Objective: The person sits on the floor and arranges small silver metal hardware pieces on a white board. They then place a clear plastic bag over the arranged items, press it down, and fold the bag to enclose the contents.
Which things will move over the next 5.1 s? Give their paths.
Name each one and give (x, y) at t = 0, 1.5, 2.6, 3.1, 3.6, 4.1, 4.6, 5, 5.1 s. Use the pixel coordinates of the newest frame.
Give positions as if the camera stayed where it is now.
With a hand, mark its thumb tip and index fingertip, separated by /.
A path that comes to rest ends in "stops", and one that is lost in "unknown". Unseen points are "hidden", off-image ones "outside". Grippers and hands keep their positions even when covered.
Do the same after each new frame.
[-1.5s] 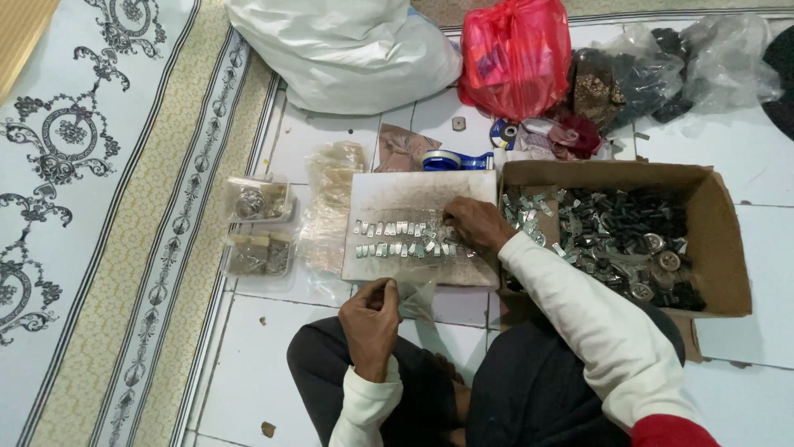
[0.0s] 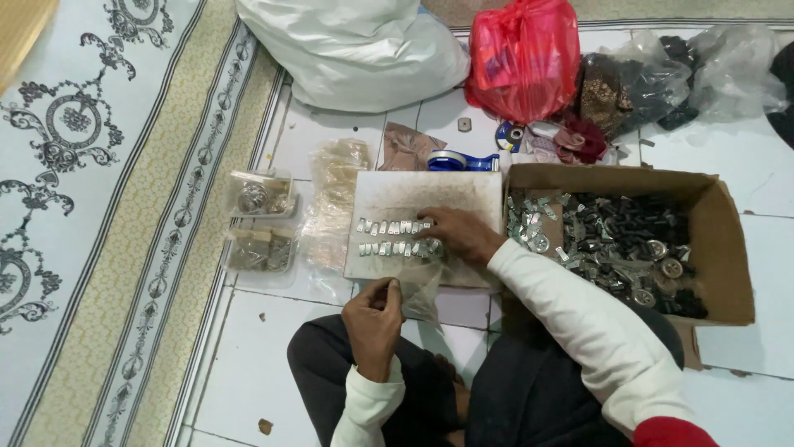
small clear plastic bag: (419, 296) (403, 297) (404, 302) (394, 295) (393, 296) (397, 300) (394, 301) (387, 298) (387, 298)
left hand: (396, 282)/(400, 279) (378, 289)/(381, 284) (377, 285)/(380, 281) (369, 288)/(373, 283) (368, 288)/(372, 285) (373, 285)/(378, 284) (369, 288)/(372, 282) (362, 290)/(365, 285) (361, 290)/(364, 285)
right hand: (435, 237)/(411, 237) (437, 229)/(423, 227) (405, 225)/(399, 223) (424, 226)/(410, 224) (431, 224)/(418, 225) (394, 269)/(385, 262) (389, 241)/(383, 233) (396, 230)/(381, 227) (398, 231)/(386, 229)

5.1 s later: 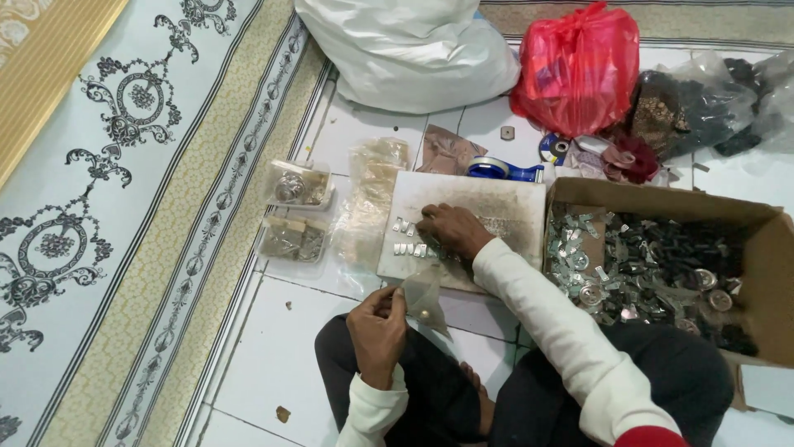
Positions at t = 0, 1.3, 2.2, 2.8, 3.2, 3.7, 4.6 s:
small clear plastic bag: (424, 302) (424, 305) (422, 311) (417, 307) (416, 306) (420, 305) (449, 310)
left hand: (399, 291)/(402, 286) (400, 291)/(403, 288) (399, 292)/(402, 290) (395, 295)/(399, 292) (394, 296)/(399, 295) (398, 293)/(401, 289) (425, 301)/(429, 297)
right hand: (434, 235)/(421, 232) (436, 221)/(437, 215) (424, 286)/(419, 278) (412, 231)/(389, 223) (411, 230)/(410, 231) (418, 233)/(411, 226) (524, 257)/(508, 244)

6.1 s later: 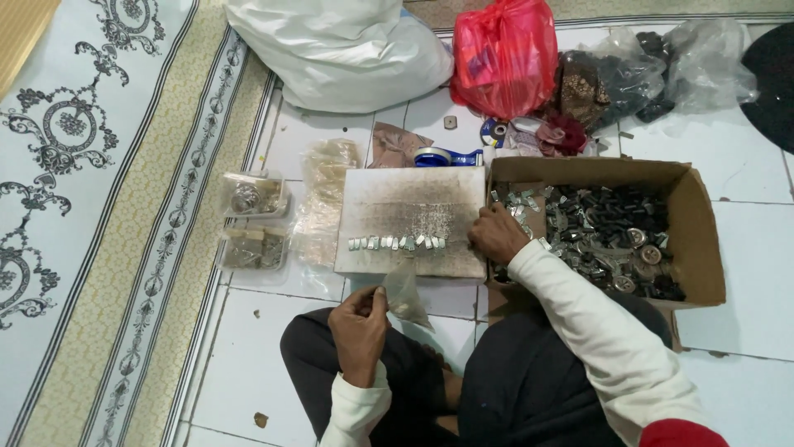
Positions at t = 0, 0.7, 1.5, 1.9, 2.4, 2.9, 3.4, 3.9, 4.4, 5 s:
small clear plastic bag: (404, 297) (407, 296) (412, 295) (424, 301) (422, 295) (407, 297) (409, 295) stops
left hand: (380, 289)/(387, 291) (384, 289)/(387, 286) (388, 285)/(392, 284) (402, 287)/(404, 285) (399, 287)/(401, 285) (385, 290)/(389, 289) (386, 291)/(390, 288) (386, 291)/(389, 288) (385, 290)/(389, 289) (391, 286)/(397, 288)
right hand: (469, 252)/(481, 247) (476, 237)/(473, 242) (459, 237)/(451, 233) (419, 285)/(415, 278) (433, 225)/(427, 214) (440, 247)/(438, 254) (448, 239)/(428, 239) (449, 240)/(446, 237) (455, 244)/(446, 240) (415, 267)/(415, 261)

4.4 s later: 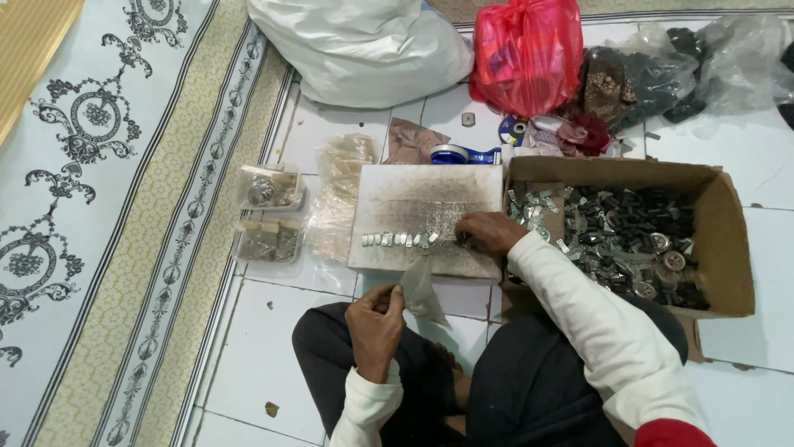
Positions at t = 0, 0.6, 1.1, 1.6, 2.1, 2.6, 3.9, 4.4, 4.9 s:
small clear plastic bag: (421, 294) (427, 295) (438, 301) (420, 292) (413, 287) (412, 289) (413, 287) (406, 292) (390, 296)
left hand: (397, 288)/(402, 287) (404, 284)/(410, 286) (415, 285)/(419, 284) (398, 290)/(400, 285) (393, 289)/(396, 287) (391, 289)/(394, 287) (391, 288)/(395, 287) (384, 289)/(388, 287) (368, 296)/(371, 293)
right hand: (469, 243)/(460, 239) (429, 265)/(429, 260) (427, 275)/(432, 275) (442, 240)/(415, 236) (435, 247)/(419, 239) (431, 246)/(431, 242) (431, 229)/(422, 220) (423, 244)/(428, 242) (410, 243)/(409, 238)

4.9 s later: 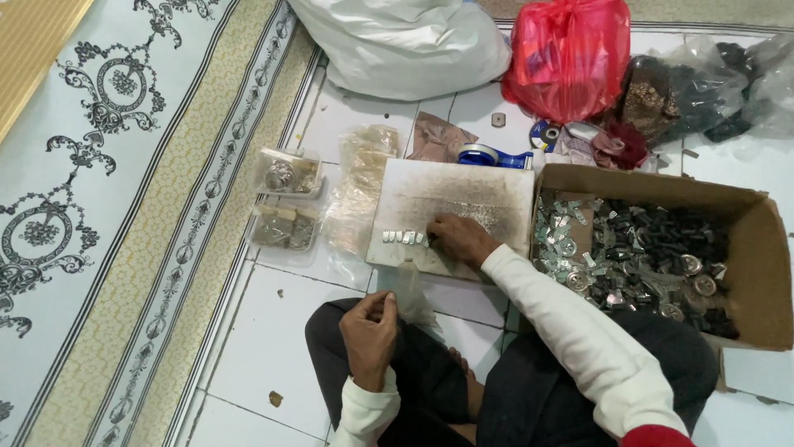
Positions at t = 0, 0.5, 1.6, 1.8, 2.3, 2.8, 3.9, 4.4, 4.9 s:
small clear plastic bag: (413, 298) (417, 295) (426, 304) (421, 297) (408, 294) (407, 295) (411, 293) (414, 291) (422, 313)
right hand: (432, 243)/(431, 238) (431, 245)/(427, 240) (414, 282)/(402, 277) (428, 226)/(420, 215) (420, 246)/(405, 238) (427, 237)/(420, 239) (424, 234)/(427, 231) (415, 251)/(408, 241) (412, 300)/(415, 293)

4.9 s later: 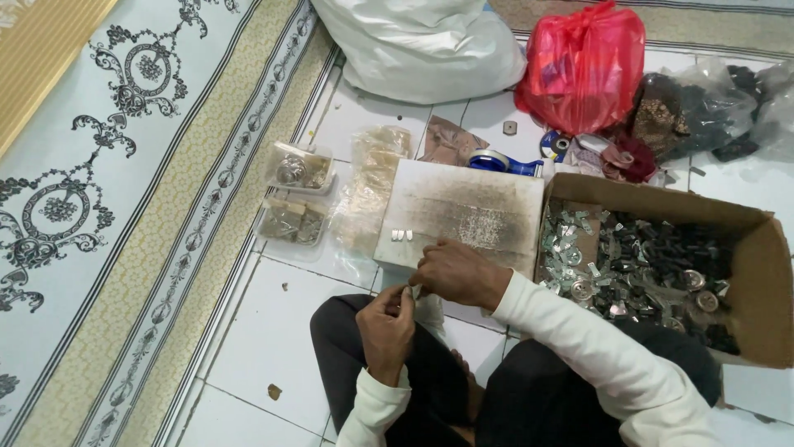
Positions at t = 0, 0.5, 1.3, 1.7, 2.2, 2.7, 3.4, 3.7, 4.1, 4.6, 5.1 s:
small clear plastic bag: (428, 310) (413, 293) (407, 291) (414, 294) (413, 306) (412, 289) (418, 300) (422, 285) (438, 261) (470, 242) (473, 227)
small silver metal clip: (395, 235) (395, 235) (412, 231) (411, 231) (410, 231) (412, 227) hidden hidden hidden hidden hidden
small silver metal clip: (401, 235) (401, 235) (419, 229) (413, 248) hidden hidden hidden hidden hidden hidden hidden
left hand: (407, 291)/(411, 286) (398, 293)/(401, 290) (387, 290)/(392, 287) (395, 289)/(397, 285) (394, 291)/(397, 287) (391, 288)/(394, 284) (397, 288)/(400, 284) (401, 286)/(406, 285) (412, 247)/(417, 244) (456, 210)/(445, 190) (449, 205)/(455, 201)
right hand: (417, 298)/(420, 291) (424, 235)/(392, 223) (422, 233)/(417, 228) (405, 267)/(398, 261) (404, 282)/(406, 284) (412, 230)/(406, 220) (417, 278)/(410, 276) (428, 305)/(417, 279) (454, 262)/(455, 257) (480, 229)/(477, 230) (504, 213)/(505, 209)

